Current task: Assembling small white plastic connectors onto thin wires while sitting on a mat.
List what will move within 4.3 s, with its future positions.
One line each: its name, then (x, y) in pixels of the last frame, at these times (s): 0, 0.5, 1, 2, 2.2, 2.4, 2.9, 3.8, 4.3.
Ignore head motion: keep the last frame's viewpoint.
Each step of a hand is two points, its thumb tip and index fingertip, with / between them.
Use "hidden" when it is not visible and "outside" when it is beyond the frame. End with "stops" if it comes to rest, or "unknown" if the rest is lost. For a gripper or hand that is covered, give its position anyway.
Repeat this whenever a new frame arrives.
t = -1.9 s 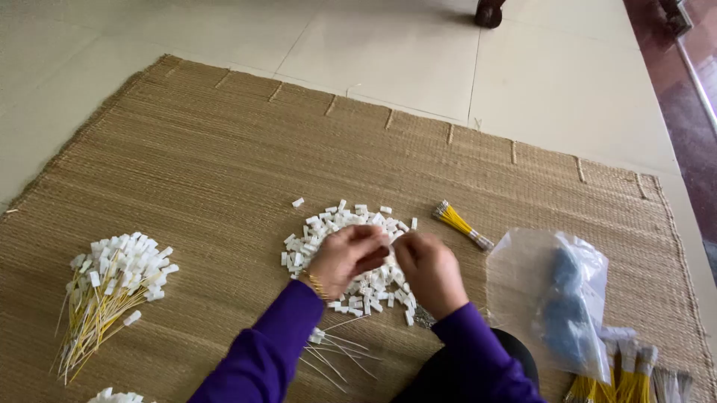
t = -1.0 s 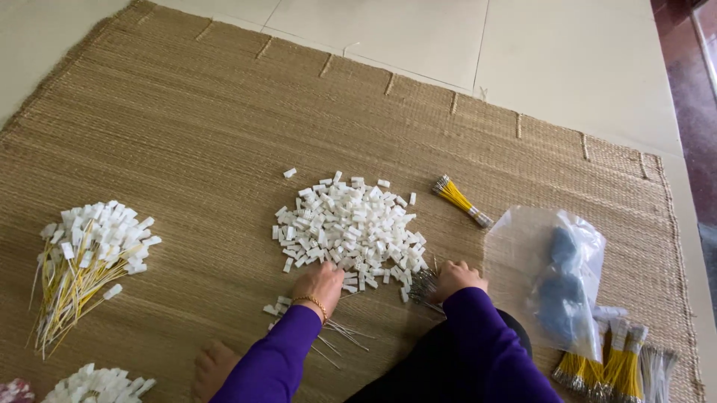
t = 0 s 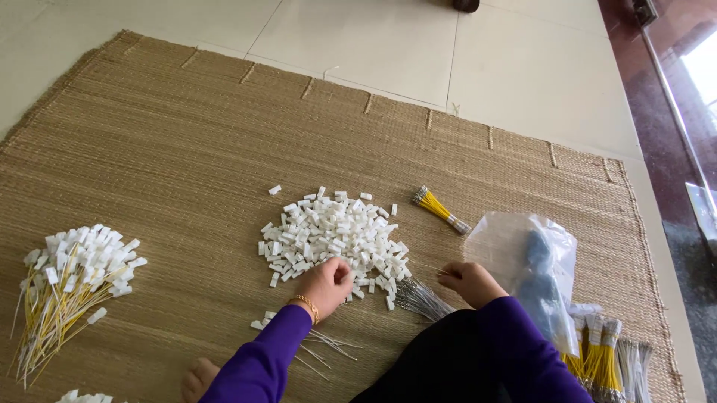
small white plastic connector: (346, 268) (375, 259) (402, 248) (395, 242) (389, 238) (378, 227) (383, 231) (389, 233) (390, 234)
thin grey wire: (439, 273) (426, 265) (411, 254) (425, 236) (423, 235) (419, 237) stops
left hand: (349, 279)/(346, 277) (381, 265)/(374, 256) (403, 257)/(401, 247) (411, 253)/(417, 242) (397, 247)/(397, 239) (382, 232)/(377, 214) (373, 226)/(380, 213) (381, 229)/(383, 221) (383, 230)/(384, 222)
right hand: (439, 282)/(441, 277) (412, 284)/(412, 281) (405, 271)/(406, 274) (410, 249)/(406, 252) (412, 249)/(406, 248) (409, 251)/(404, 247) (410, 249)/(415, 251) stops

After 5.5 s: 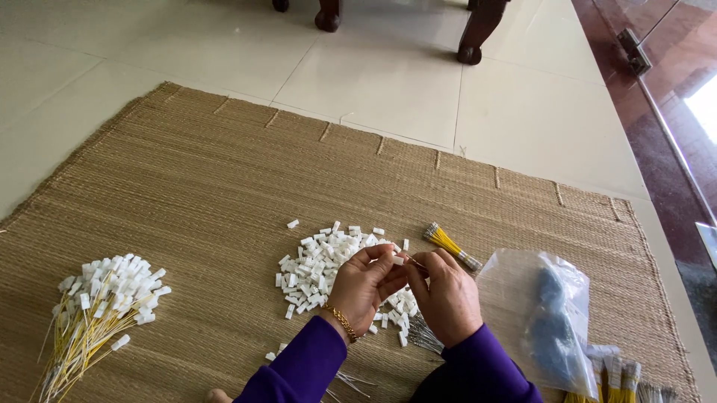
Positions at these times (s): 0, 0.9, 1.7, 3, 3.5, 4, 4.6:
small white plastic connector: hidden hidden (368, 264) (399, 250) (400, 251) stops
thin grey wire: hidden hidden (409, 280) (423, 262) stops
left hand: (390, 258)/(390, 250) (321, 321)/(318, 325) (375, 273)/(372, 258) (389, 245)/(389, 241) (389, 246)/(388, 241) stops
right hand: (409, 269)/(416, 268) (412, 307)/(415, 304) (412, 289)/(412, 288) (431, 268)/(435, 267) (429, 267)/(433, 267) stops

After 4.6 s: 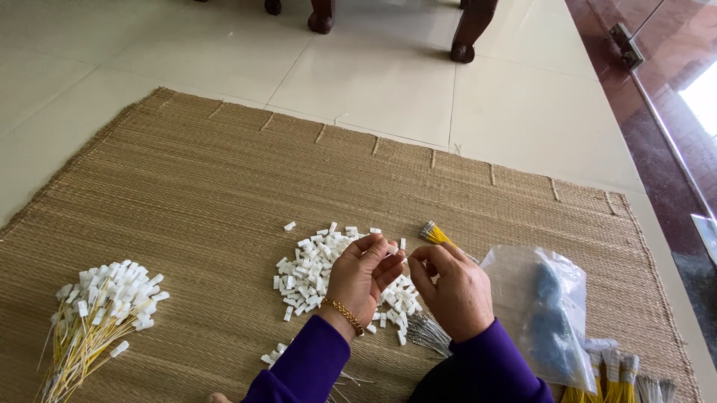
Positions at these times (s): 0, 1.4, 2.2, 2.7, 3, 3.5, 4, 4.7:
small white plastic connector: (392, 249) (390, 250) (393, 254) (368, 272) (307, 336) hidden hidden hidden
thin grey wire: (409, 257) (408, 259) (404, 261) (384, 277) (335, 351) hidden hidden hidden
bunch of thin grey wires: (427, 334) (427, 334) (427, 334) (427, 334) (427, 334) (427, 334) (425, 311) (443, 277)
left hand: (381, 244)/(379, 240) (377, 243)/(383, 239) (384, 252)/(383, 246) (371, 270)/(364, 267) (311, 339)/(306, 331) (308, 346)/(309, 347) (346, 338)/(348, 334) (427, 341)/(441, 313)
right hand: (415, 262)/(418, 261) (415, 267)/(421, 268) (406, 265)/(412, 263) (386, 285)/(390, 281) (410, 319)/(409, 313) (433, 333)/(449, 314) (441, 329)/(446, 320) (442, 301)/(448, 315)

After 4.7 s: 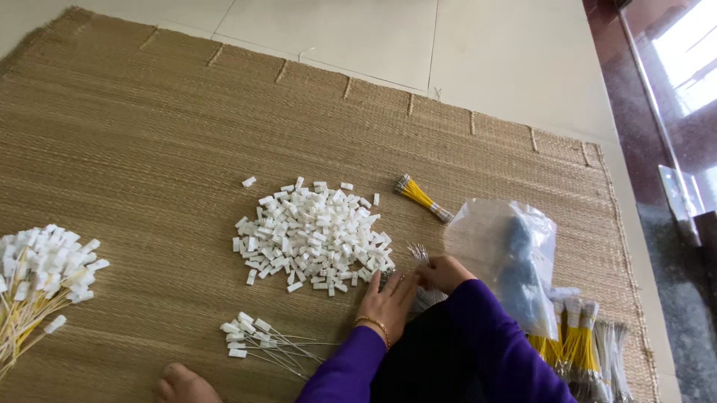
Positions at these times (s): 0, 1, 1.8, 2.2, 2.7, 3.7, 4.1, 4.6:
bunch of thin grey wires: (422, 257) (425, 320) (394, 224) (398, 212) (409, 236) (455, 253) (456, 261) (461, 267)
small white plastic connector: hidden hidden hidden (334, 275) (338, 253) (365, 264) (364, 258) (360, 255)
left hand: (401, 312)/(417, 283) (348, 216)/(367, 205) (328, 289)/(324, 290) (340, 281)/(330, 276) (335, 261)/(340, 253) (357, 265)/(363, 262) (350, 260)/(355, 252) (350, 260)/(351, 249)
right hand: (418, 271)/(424, 284) (379, 271)/(385, 270) (382, 242)/(377, 248) (377, 235)/(373, 240) (368, 260)/(362, 270) (381, 264)/(374, 266) (383, 269)/(378, 270) (382, 271)/(392, 281)

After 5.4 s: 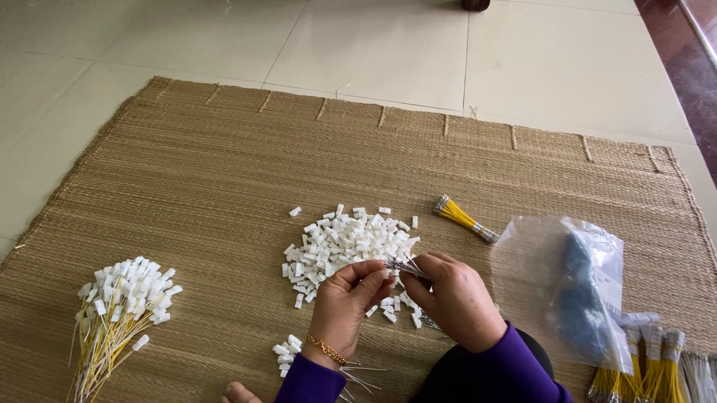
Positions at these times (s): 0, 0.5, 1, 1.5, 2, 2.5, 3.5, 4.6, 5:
bunch of thin grey wires: (406, 268) (404, 270) (392, 277) (425, 246) (412, 253) (407, 260) (406, 263) (414, 251) (407, 257)
small white plastic connector: (390, 273) (390, 277) (376, 295) hidden hidden hidden hidden hidden hidden
small white plastic connector: hidden hidden hidden hidden (363, 282) (387, 259) (374, 262) (383, 271) (385, 260)
left hand: (380, 277)/(381, 268) (382, 281)/(384, 271) (369, 299)/(370, 297) (350, 316)/(348, 315) (371, 300)/(367, 302) (386, 264)/(392, 255) (369, 263)/(375, 245) (380, 276)/(374, 264) (384, 273)/(385, 256)
right hand: (410, 283)/(422, 286) (404, 285)/(415, 290) (390, 296)/(395, 300) (419, 253)/(413, 264) (411, 262)/(401, 270) (403, 271)/(404, 283) (394, 278)/(403, 287) (402, 266)/(401, 271) (397, 273)/(392, 269)

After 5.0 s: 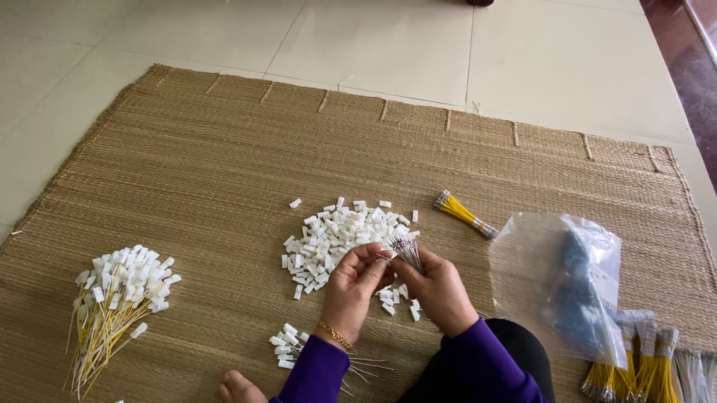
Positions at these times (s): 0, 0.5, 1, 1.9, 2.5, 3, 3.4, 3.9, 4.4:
bunch of thin grey wires: (407, 252) (408, 253) (410, 252) (406, 253) (402, 256) (397, 258) (442, 249) (426, 246) (407, 255)
small white plastic connector: (385, 254) (375, 258) (374, 260) (381, 261) (389, 264) (387, 266) (339, 327) hidden hidden
small white plastic connector: hidden hidden hidden hidden hidden hidden hidden (391, 284) (386, 253)
left hand: (384, 267)/(385, 251) (370, 262)/(371, 241) (371, 264)/(369, 246) (375, 262)/(376, 250) (382, 265)/(377, 257) (381, 269)/(375, 262) (341, 335)/(341, 325) (389, 296)/(384, 295) (386, 258)/(389, 252)
right hand: (397, 268)/(392, 264) (403, 270)/(409, 279) (405, 269)/(416, 285) (406, 271)/(418, 282) (398, 274)/(410, 276) (392, 276)/(404, 279) (434, 259)/(425, 268) (425, 253)/(416, 263) (410, 265)/(408, 279)

